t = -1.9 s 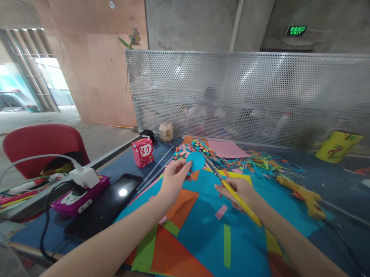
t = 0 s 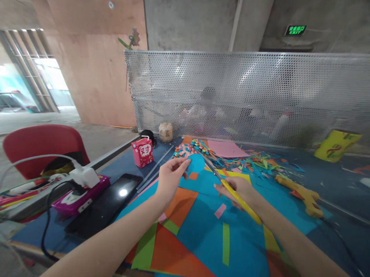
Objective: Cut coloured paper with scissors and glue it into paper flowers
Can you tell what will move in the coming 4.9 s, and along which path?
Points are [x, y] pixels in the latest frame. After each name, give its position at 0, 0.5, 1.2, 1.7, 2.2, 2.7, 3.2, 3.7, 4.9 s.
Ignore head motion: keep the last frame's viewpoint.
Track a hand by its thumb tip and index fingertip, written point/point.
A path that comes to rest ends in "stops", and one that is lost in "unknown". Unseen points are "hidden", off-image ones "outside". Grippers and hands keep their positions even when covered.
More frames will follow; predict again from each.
scissors with yellow and red handles: [227, 185] [226, 185] [225, 186] [225, 186] [225, 186] [225, 186] [230, 177] stops
small blue paper circle: [196, 162] [195, 164] [193, 164] [194, 164] [195, 164] [194, 164] [197, 164] [210, 178] [214, 181]
left hand: [190, 160]/[189, 161] [190, 160]/[189, 161] [189, 159]/[188, 160] [189, 159]/[188, 160] [189, 159]/[188, 161] [189, 159]/[189, 161] [194, 166]/[192, 159] [206, 179]/[208, 169] [214, 190]/[214, 172]
right hand: [213, 185]/[221, 195] [213, 185]/[221, 195] [212, 186]/[220, 195] [211, 185]/[218, 193] [212, 186]/[219, 194] [212, 186]/[221, 197] [218, 178]/[227, 185] [216, 185]/[214, 175] unknown

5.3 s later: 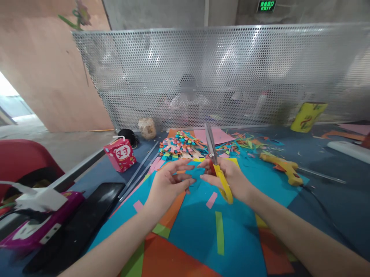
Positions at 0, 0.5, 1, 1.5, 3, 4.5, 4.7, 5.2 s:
scissors with yellow and red handles: [217, 166] [212, 171] [212, 171] [217, 168] [220, 166] [223, 166] [217, 180] [213, 184]
small blue paper circle: [195, 172] [194, 176] [196, 180] [197, 178] [196, 170] [192, 171] [180, 166] [168, 157]
left hand: [196, 180]/[192, 162] [202, 186]/[197, 166] [205, 193]/[202, 170] [205, 192]/[202, 168] [197, 176]/[194, 166] [196, 174]/[187, 178] [188, 167]/[181, 168] [172, 159]/[172, 160]
right hand: [199, 178]/[199, 168] [200, 184]/[199, 174] [201, 185]/[202, 175] [204, 178]/[206, 169] [200, 174]/[204, 165] [200, 178]/[203, 171] [199, 185]/[204, 175] [200, 191]/[199, 185]

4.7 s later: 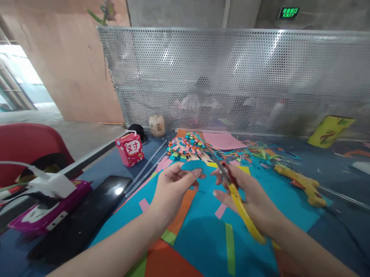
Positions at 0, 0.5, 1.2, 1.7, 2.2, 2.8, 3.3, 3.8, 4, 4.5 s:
scissors with yellow and red handles: [232, 189] [227, 192] [228, 196] [228, 196] [227, 195] [224, 195] [223, 195] [222, 194] stops
small blue paper circle: [194, 168] [183, 157] [185, 162] [185, 161] [184, 162] [184, 162] [181, 161] [180, 160] stops
left hand: [203, 170]/[195, 171] [188, 159]/[187, 160] [192, 165]/[187, 168] [190, 164]/[184, 167] [191, 165]/[181, 172] [190, 164]/[178, 172] [189, 162]/[176, 167] [188, 161]/[179, 163] stops
right hand: [213, 191]/[217, 181] [211, 198]/[210, 191] [209, 201]/[210, 198] [209, 205]/[209, 203] unknown

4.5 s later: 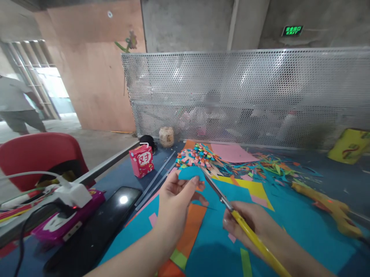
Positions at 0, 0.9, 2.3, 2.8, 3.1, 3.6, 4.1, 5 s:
left hand: [199, 177]/[194, 176] [201, 179]/[198, 182] [201, 178]/[196, 183] [202, 178]/[197, 184] [201, 178]/[196, 184] [197, 174]/[192, 183] [197, 176]/[191, 186] [198, 176]/[192, 186]

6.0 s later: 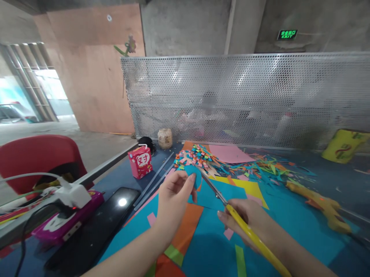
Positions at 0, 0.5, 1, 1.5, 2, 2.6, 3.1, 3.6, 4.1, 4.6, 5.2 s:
left hand: [195, 174]/[191, 182] [194, 174]/[192, 180] [196, 174]/[194, 181] [194, 173]/[194, 181] [196, 176]/[197, 184] [193, 173]/[194, 182] [195, 176]/[197, 183] [196, 176]/[198, 183] [193, 174]/[194, 182] [196, 177]/[198, 184] [196, 175]/[198, 179]
right hand: [215, 212]/[230, 228] [215, 211]/[231, 227] [214, 210]/[230, 227] [214, 210]/[230, 231] [214, 210]/[232, 227] [214, 212]/[233, 231] [215, 210]/[230, 223] [214, 210]/[232, 226] [215, 210]/[237, 231] [213, 211]/[232, 224] [215, 209]/[235, 226]

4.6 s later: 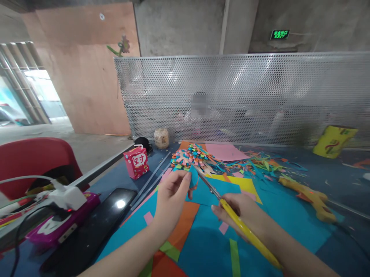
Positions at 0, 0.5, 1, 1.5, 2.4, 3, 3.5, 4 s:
scissors with yellow and red handles: [223, 202] [226, 202] [229, 192] [228, 198] [228, 197] [217, 200] stops
small blue paper circle: [193, 175] [193, 175] [188, 171] [197, 182] [197, 182] [176, 164] [186, 178] [189, 181]
left hand: [190, 175]/[193, 182] [191, 173]/[193, 178] [189, 171]/[186, 172] [195, 183]/[184, 191] [193, 181]/[189, 176] [176, 162]/[171, 162] [191, 174]/[187, 174] [194, 179]/[189, 178]
right hand: [207, 208]/[226, 219] [209, 206]/[229, 221] [216, 191]/[234, 203] [217, 200]/[223, 207] [226, 198]/[230, 193] [202, 204]/[191, 191] [202, 219]/[187, 211] [202, 226]/[192, 222]

